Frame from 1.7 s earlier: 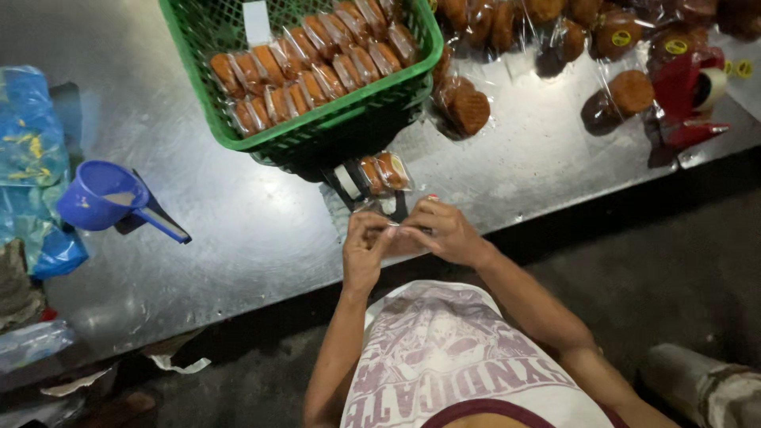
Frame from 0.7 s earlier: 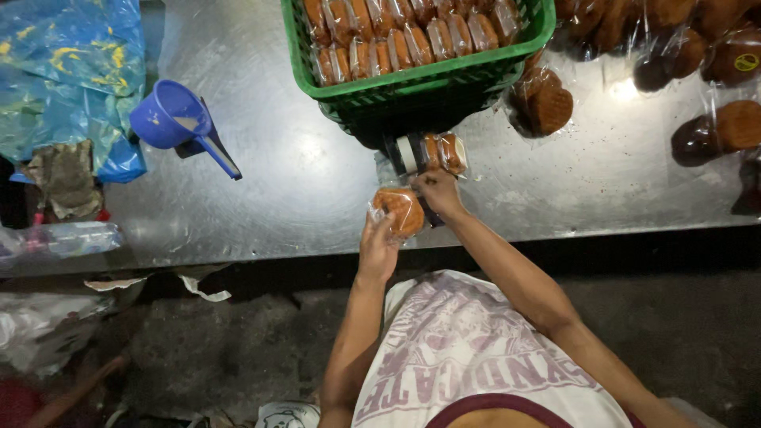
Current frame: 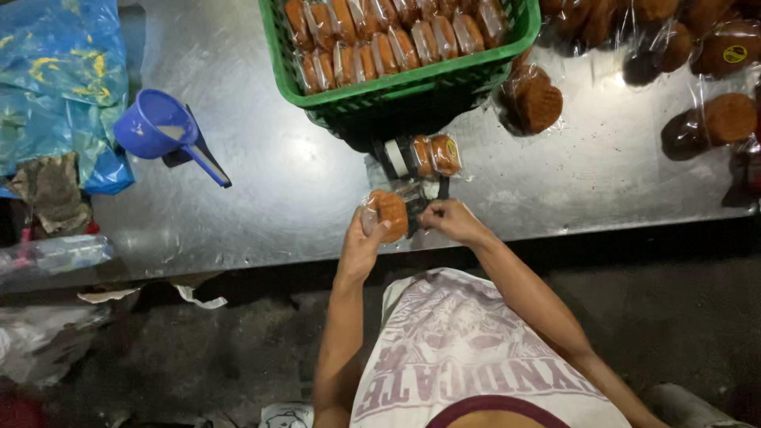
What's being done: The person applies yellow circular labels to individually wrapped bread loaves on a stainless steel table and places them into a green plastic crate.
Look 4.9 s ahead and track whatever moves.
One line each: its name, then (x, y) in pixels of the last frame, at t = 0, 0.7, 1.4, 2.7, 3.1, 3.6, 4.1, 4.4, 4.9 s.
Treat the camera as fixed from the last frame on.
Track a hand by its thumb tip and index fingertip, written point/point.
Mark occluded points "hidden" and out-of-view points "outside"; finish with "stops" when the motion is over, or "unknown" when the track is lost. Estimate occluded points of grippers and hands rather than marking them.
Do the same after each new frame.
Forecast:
wrapped round bun: (385, 215) (429, 235) (461, 151) stops
round golden bun: (541, 106) (541, 106) (581, 119) (513, 224) (509, 222) (516, 225) (516, 217) (533, 215) (531, 208)
clear plastic bag with yellow label: (534, 103) (534, 103) (578, 114) (486, 190) (449, 185) (422, 192) (440, 186) (439, 177) (469, 171)
left hand: (387, 224)/(383, 204) (429, 236)/(435, 219) (549, 165)/(568, 119) (471, 193)/(475, 183) (409, 153)/(425, 157) (385, 169)/(400, 175) (388, 160)/(408, 171) (390, 157)/(406, 165) (419, 150)/(430, 154)
right hand: (424, 218)/(429, 219) (435, 243)/(444, 200) (460, 209)/(459, 196) (490, 217)/(490, 209) (485, 247)/(513, 202) (539, 227)/(511, 213) (540, 212)/(497, 210) (558, 209)/(521, 199) (548, 203)/(516, 200)

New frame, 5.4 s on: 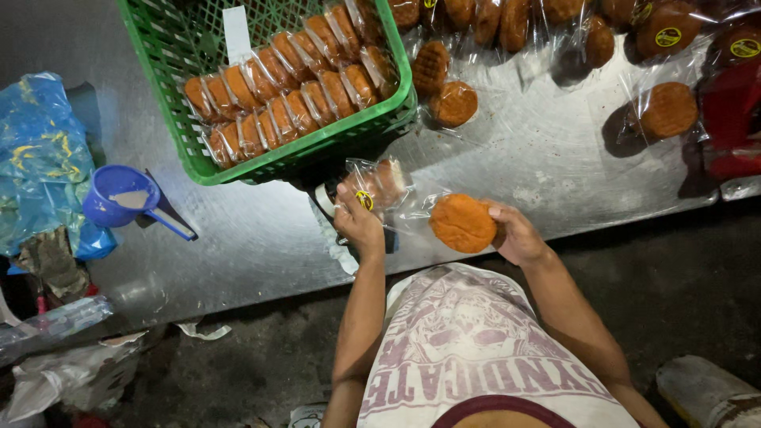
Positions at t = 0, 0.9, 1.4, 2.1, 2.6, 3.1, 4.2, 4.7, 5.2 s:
round golden bun: (463, 222) (458, 222) (450, 212) (455, 203) (455, 208) (443, 191) (441, 208) (409, 253) (398, 263)
clear plastic bag with yellow label: (390, 200) (389, 196) (389, 176) (410, 164) (432, 169) (439, 168) (430, 211) (407, 244) (395, 254)
left hand: (342, 186)/(361, 183) (347, 186)/(368, 185) (390, 180)/(388, 170) (421, 188)/(413, 198) (448, 199)/(437, 183) (444, 203)/(446, 195) (401, 213)/(410, 204) (390, 232)/(404, 222) (369, 251)/(356, 237)
right hand: (494, 208)/(466, 207) (488, 206)/(460, 206) (480, 201)/(456, 199) (484, 203)/(466, 193) (485, 198)/(468, 195) (465, 217)/(472, 183) (423, 236)/(436, 202) (426, 212)/(426, 218) (403, 242)/(395, 240)

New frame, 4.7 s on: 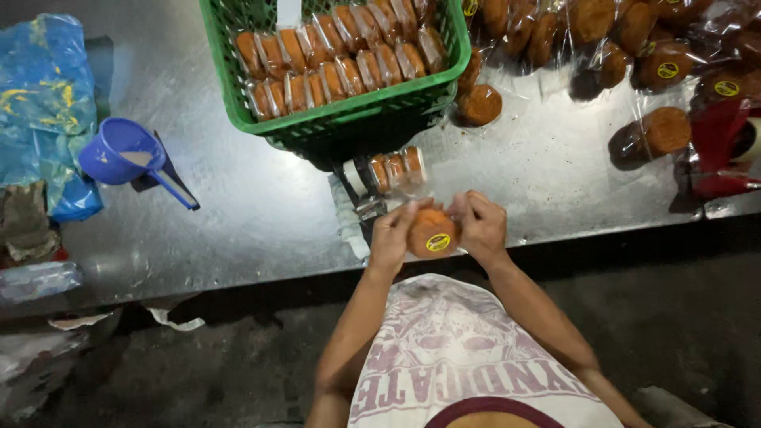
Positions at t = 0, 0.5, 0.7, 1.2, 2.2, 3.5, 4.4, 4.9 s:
round golden bun: (432, 233) (423, 239) (423, 252) (420, 274) (352, 241) (441, 155) (432, 154) (426, 153)
clear plastic bag with yellow label: (430, 224) (422, 229) (423, 244) (419, 267) (349, 241) (441, 155) (432, 154) (426, 153)
wrapped round bun: (479, 105) (479, 105) (479, 105) (479, 105) (479, 105) (479, 105) (484, 156) (430, 223)
left hand: (420, 207)/(432, 202) (404, 218)/(392, 203) (427, 240)/(421, 228) (409, 240)/(407, 243) (347, 240)/(349, 226) (497, 152)/(490, 112) (482, 158)/(462, 129) (436, 236)/(439, 211)
right hand: (453, 196)/(450, 203) (427, 222)/(417, 220) (432, 226)/(427, 219) (420, 239)/(425, 235) (377, 217)/(387, 219) (441, 195)/(441, 173) (479, 174)/(497, 163) (438, 205)/(433, 193)

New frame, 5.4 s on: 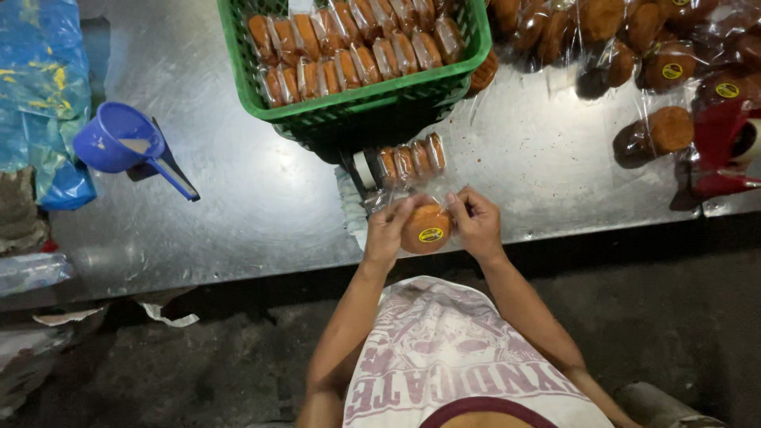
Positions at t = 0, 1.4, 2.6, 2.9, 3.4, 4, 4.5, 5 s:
wrapped round bun: (424, 227) (457, 231) (375, 227) (417, 220) (479, 166) (460, 157) stops
wrapped round bun: (483, 71) (483, 71) (483, 71) (483, 71) (483, 71) (506, 80) (470, 179) (431, 214)
left hand: (413, 207)/(424, 206) (447, 204)/(440, 201) (385, 229)/(376, 204) (423, 229)/(424, 203) (454, 155)/(452, 147) (497, 96)/(502, 73) (468, 170)/(462, 154) (416, 189)/(430, 186)
right hand: (449, 200)/(453, 216) (463, 202)/(463, 198) (402, 218)/(416, 218) (415, 219)/(434, 208) (477, 172)/(497, 157) (504, 169)/(535, 145) (480, 176)/(477, 167) (439, 200)/(457, 173)

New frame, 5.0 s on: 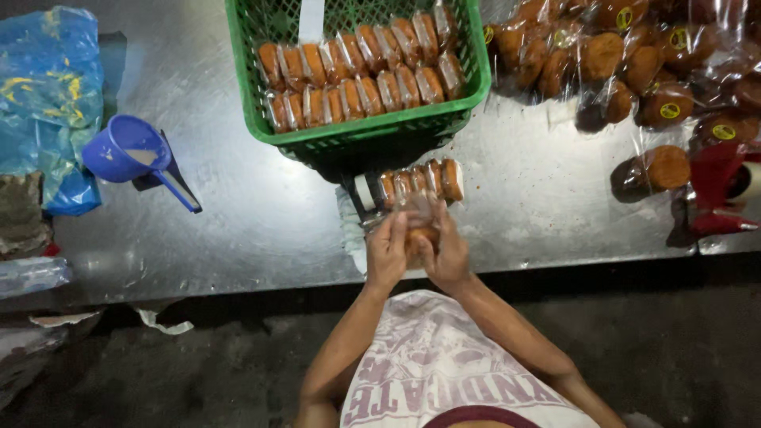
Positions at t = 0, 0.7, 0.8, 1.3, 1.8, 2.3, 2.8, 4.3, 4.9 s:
wrapped round bun: (417, 241) (395, 272) (395, 284) (378, 266) (349, 257) (410, 256) (478, 184) (470, 178) (470, 178)
wrapped round bun: (530, 65) (530, 65) (530, 65) (530, 65) (530, 65) (530, 65) (530, 65) (438, 212) (415, 254)
left hand: (404, 216)/(418, 213) (392, 253)/(392, 250) (390, 259)/(393, 258) (375, 258)/(368, 240) (350, 256)/(348, 238) (416, 266)/(417, 239) (491, 171)/(477, 157) (425, 177)/(435, 173) (430, 235)/(424, 230)
right hand: (427, 227)/(445, 202) (404, 255)/(405, 249) (404, 263)/(403, 257) (383, 279)/(389, 252) (382, 244)/(394, 245) (408, 253)/(426, 240) (467, 202)/(485, 179) (472, 180)/(479, 173) (433, 217)/(435, 209)

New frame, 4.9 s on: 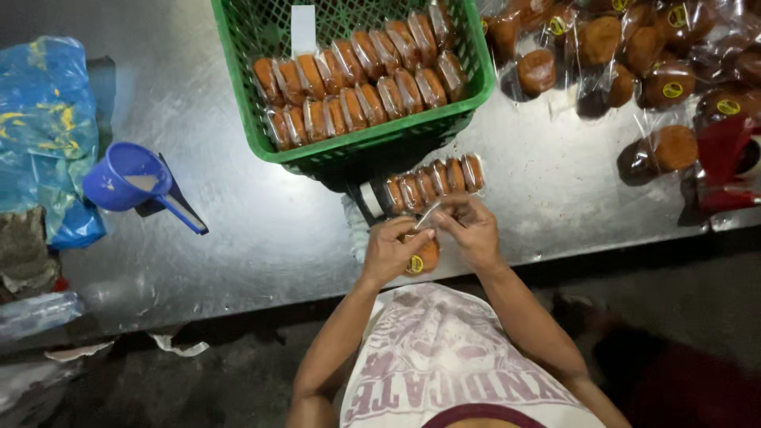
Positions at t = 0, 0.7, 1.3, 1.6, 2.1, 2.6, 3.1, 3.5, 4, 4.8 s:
wrapped round bun: (419, 253) (387, 266) (339, 243) (386, 232) (470, 222) (504, 170) (500, 169) stops
wrapped round bun: (536, 71) (536, 71) (536, 71) (536, 71) (536, 71) (521, 79) (516, 197) (456, 224) (435, 243) (441, 256)
left hand: (432, 234)/(426, 229) (381, 245)/(374, 251) (334, 241)/(332, 225) (397, 247)/(384, 213) (437, 210)/(446, 199) (539, 111)/(551, 69) (525, 143)/(534, 161) (475, 216)/(471, 202) (447, 217)/(460, 217) (447, 228)/(446, 226)
right hand: (434, 215)/(434, 206) (392, 265)/(389, 245) (379, 246)/(389, 248) (412, 246)/(422, 249) (467, 237)/(473, 206) (487, 196)/(506, 174) (529, 201)/(557, 158) (497, 208)/(498, 199) (454, 229)/(465, 208) (460, 223)/(462, 219)

